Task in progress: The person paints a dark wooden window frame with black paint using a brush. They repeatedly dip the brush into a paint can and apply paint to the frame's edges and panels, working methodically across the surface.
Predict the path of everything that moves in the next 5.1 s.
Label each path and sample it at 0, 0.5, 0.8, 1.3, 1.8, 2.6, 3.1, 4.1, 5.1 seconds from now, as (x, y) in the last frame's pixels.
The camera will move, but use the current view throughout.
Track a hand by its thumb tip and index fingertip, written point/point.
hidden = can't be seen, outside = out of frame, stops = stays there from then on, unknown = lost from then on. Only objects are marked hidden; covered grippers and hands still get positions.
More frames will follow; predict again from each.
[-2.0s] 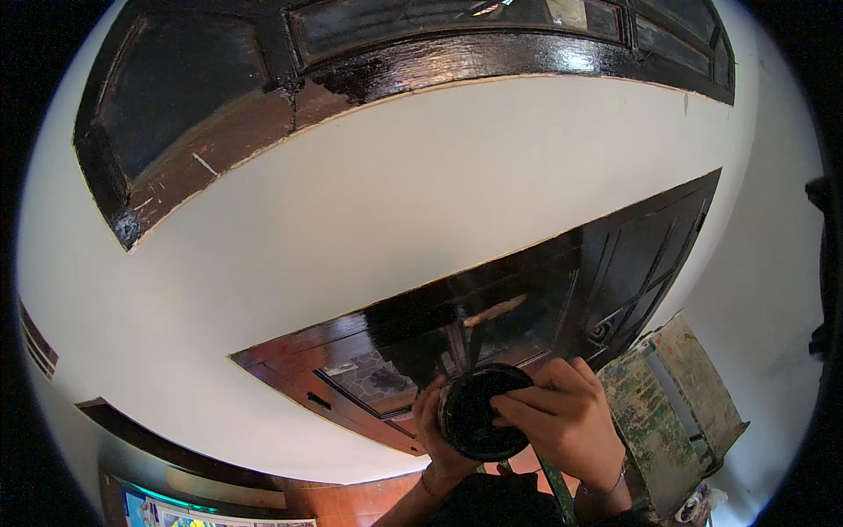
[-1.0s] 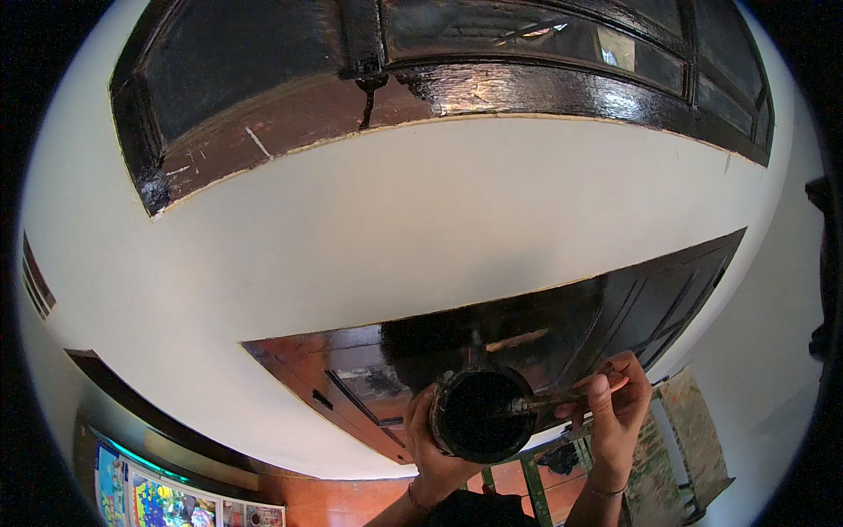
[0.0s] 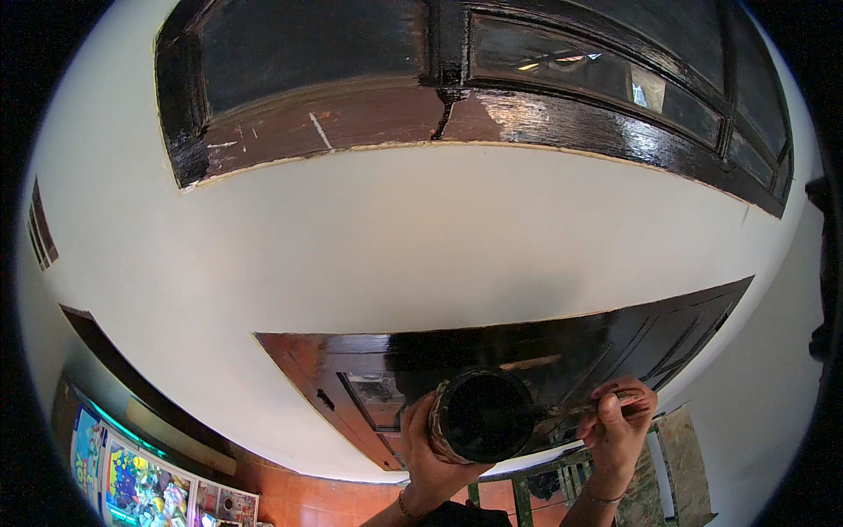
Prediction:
red and white can of black paint: (481, 416) (468, 419) (467, 418) (465, 417) (462, 415) (448, 403) (439, 394) (333, 339) (293, 304)
paintbrush with red-tipped handle: (560, 411) (548, 414) (545, 421) (530, 429) (536, 417) (524, 399) (510, 393) (375, 269) (325, 122)
left hand: (501, 452)/(427, 396) (490, 450)/(411, 399) (488, 449)/(410, 400) (487, 446)/(407, 399) (487, 442)/(404, 397) (487, 448)/(387, 388) (475, 430)/(385, 380) (390, 385)/(273, 332) (355, 358)/(250, 295)
right hand: (605, 394)/(597, 395) (579, 413)/(584, 405) (536, 419)/(548, 421) (532, 421)/(548, 412) (530, 436)/(548, 418) (519, 423)/(548, 397) (537, 388)/(551, 370) (426, 279)/(441, 207) (392, 33)/(395, 52)

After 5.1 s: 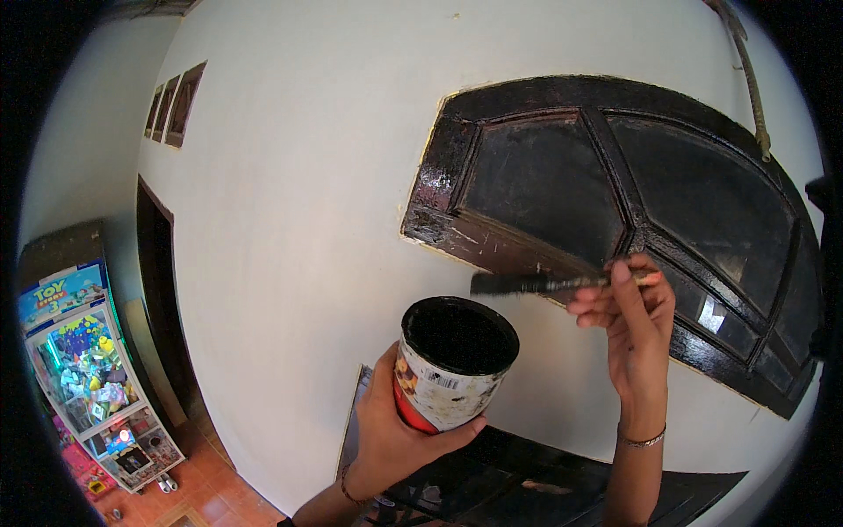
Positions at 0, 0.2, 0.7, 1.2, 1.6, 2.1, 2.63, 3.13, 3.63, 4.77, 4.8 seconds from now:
red and white can of black paint: (452, 369) (443, 365) (440, 374) (436, 377) (432, 380) (427, 387) (431, 389) (433, 391) (434, 390) (430, 402) (430, 402)
paintbrush with red-tipped handle: (560, 282) (594, 225) (572, 124) (555, 130) (546, 135) (532, 150) (526, 151) (556, 151) (550, 153) (610, 155) (605, 151)
right hand: (621, 263)/(610, 265) (633, 213)/(624, 236) (582, 111)/(580, 132) (566, 115)/(571, 137) (556, 117)/(563, 139) (539, 161)/(548, 149) (548, 174)/(539, 160) (579, 176)/(568, 159) (581, 188)/(559, 165) (623, 185)/(613, 160) (623, 184)/(613, 161)

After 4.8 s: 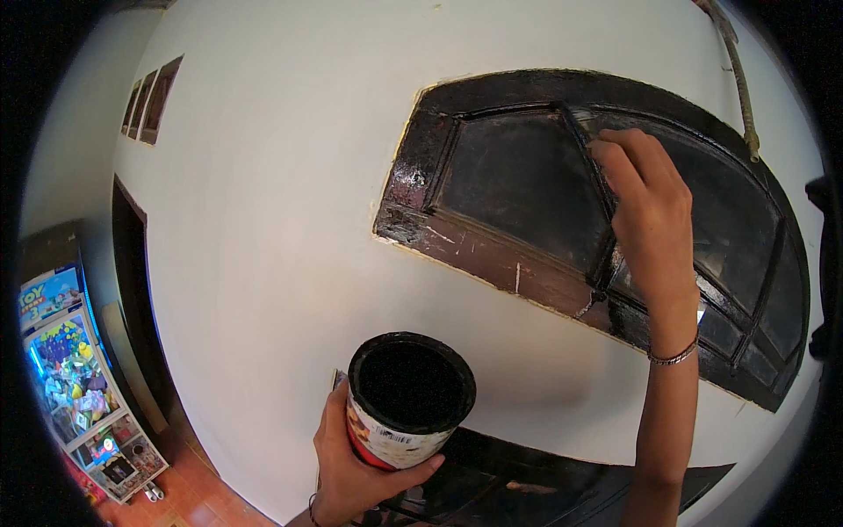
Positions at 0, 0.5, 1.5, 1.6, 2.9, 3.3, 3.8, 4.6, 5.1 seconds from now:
red and white can of black paint: (407, 402) (415, 395) (412, 398) (403, 401) (371, 436) (374, 437) (376, 429) (415, 465) (417, 467)
paintbrush with red-tipped handle: (590, 140) (593, 126) (608, 130) (620, 140) (520, 137) (501, 148) (475, 216) hidden hidden
left hand: (439, 459)/(370, 386) (442, 454)/(369, 373) (441, 458)/(368, 376) (435, 459)/(364, 383) (399, 480)/(338, 419) (405, 487)/(335, 416) (406, 478)/(341, 410) (427, 493)/(373, 429) (429, 489)/(376, 431)
right hand: (608, 174)/(599, 150) (617, 166)/(602, 143) (616, 167)/(613, 142) (617, 153)/(628, 139) (522, 144)/(537, 142) (503, 155)/(515, 151) (484, 219)/(494, 212) (469, 477)/(459, 465) (466, 478)/(465, 463)

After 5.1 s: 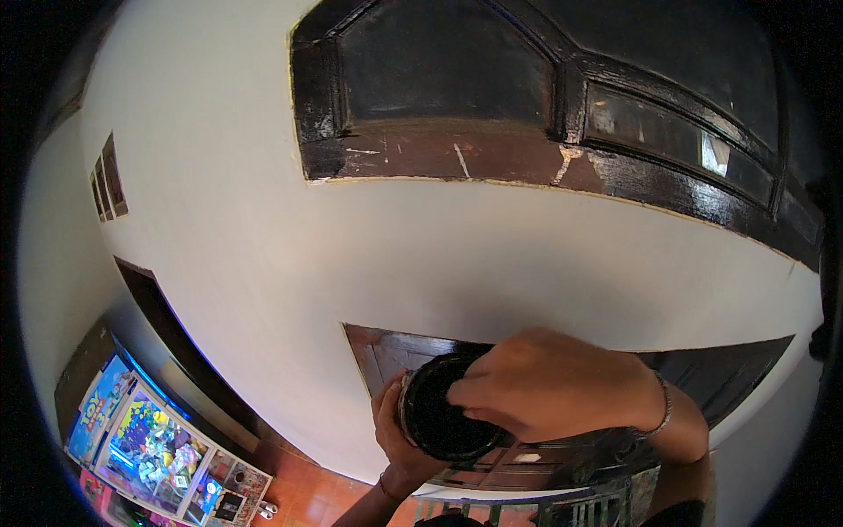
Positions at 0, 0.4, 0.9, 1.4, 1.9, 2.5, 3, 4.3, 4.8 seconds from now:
red and white can of black paint: (449, 406) (450, 385) (452, 377) (456, 372) (457, 379) (444, 383) (452, 389) (439, 343) (382, 266)
paintbrush with red-tipped handle: hidden (514, 337) (517, 325) (534, 338) (529, 346) (538, 345) (548, 352) (528, 275) (481, 111)
left hand: (470, 426)/(395, 380) (479, 429)/(394, 367) (478, 424)/(393, 360) (483, 417)/(397, 358) (485, 421)/(403, 362) (473, 419)/(407, 363) (496, 431)/(418, 369) (476, 399)/(396, 326) (418, 304)/(354, 234)
right hand: (486, 413)/(478, 398) (525, 339)/(529, 318) (538, 319)/(544, 295) (543, 341)/(545, 319) (537, 351)/(539, 331) (540, 368)/(548, 347) (550, 361)/(562, 341) (579, 235)/(578, 241) (537, 82)/(525, 95)

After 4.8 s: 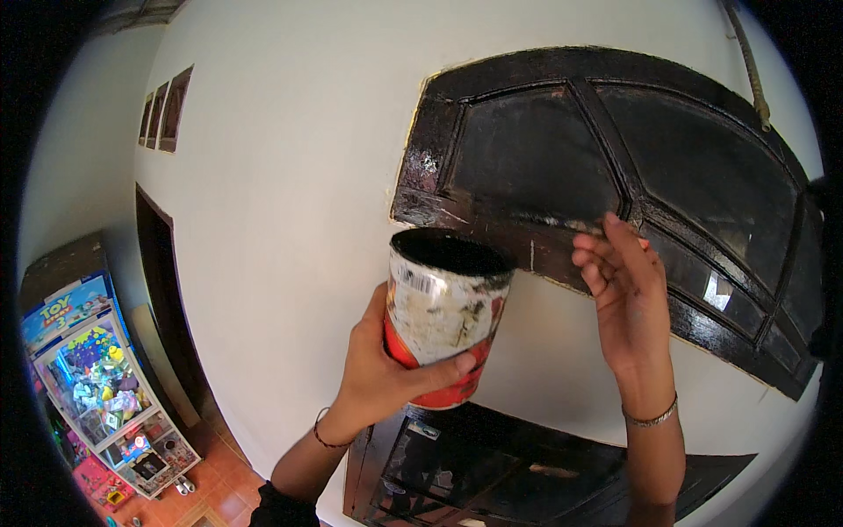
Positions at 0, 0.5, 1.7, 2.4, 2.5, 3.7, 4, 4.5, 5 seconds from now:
red and white can of black paint: (445, 319) (398, 335) (428, 433) (428, 458) (431, 460) (431, 467) (435, 468) (433, 469) (429, 471)
paintbrush with red-tipped handle: (566, 224) (527, 176) (504, 166) (581, 202) (582, 187) (621, 224) (616, 215) (646, 240) (670, 233)
left hand: (471, 359)/(423, 282) (425, 373)/(383, 307) (439, 500)/(387, 406) (443, 511)/(402, 431) (445, 514)/(406, 434) (440, 515)/(406, 445) stops
right hand: (615, 217)/(601, 222) (544, 170)/(542, 161) (520, 173)/(521, 164) (587, 192)/(582, 174) (586, 184)/(581, 166) (631, 215)/(638, 209) (633, 213)/(638, 207) (660, 240)/(661, 228) (672, 246)/(677, 219)

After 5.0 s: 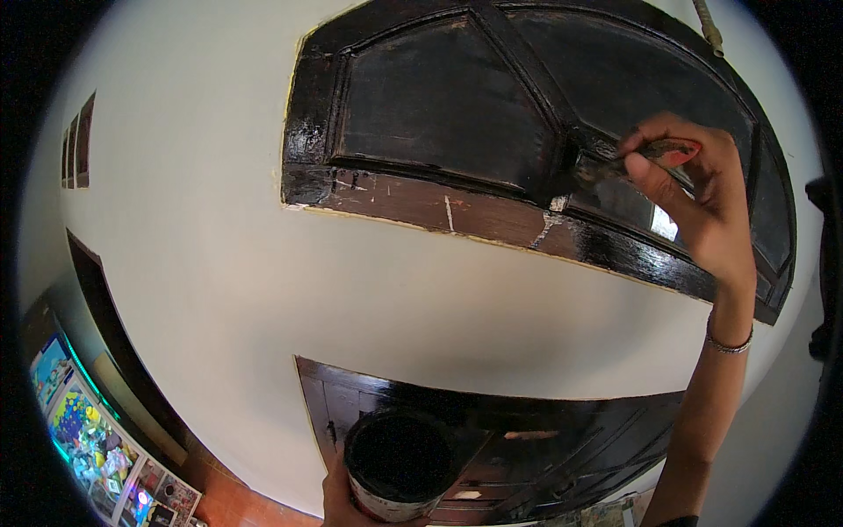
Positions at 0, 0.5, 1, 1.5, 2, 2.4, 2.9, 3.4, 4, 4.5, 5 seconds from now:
red and white can of black paint: (396, 468) (400, 467) (352, 476) (322, 480) (331, 479) (320, 476) (321, 475) (322, 474) stops
paintbrush with red-tipped handle: (619, 166) (435, 173) (468, 219) (499, 265) (572, 295) (615, 311) (562, 291) (536, 276) (452, 271) (600, 291) (542, 279)
left hand: (421, 512)/(370, 451) (420, 511)/(359, 454) (390, 522)/(323, 460) (368, 525)/(314, 471) (371, 522)/(324, 471) (364, 524)/(311, 469) (365, 524)/(311, 469) (366, 522)/(314, 468) stops
right hand: (623, 180)/(626, 148) (449, 185)/(472, 160) (462, 237)/(480, 227) (490, 278)/(510, 273) (569, 321)/(584, 312) (597, 334)/(618, 316) (529, 316)/(556, 275) (519, 307)/(527, 267) (459, 295)/(473, 266) (576, 306)/(598, 282) (541, 297)/(558, 266)

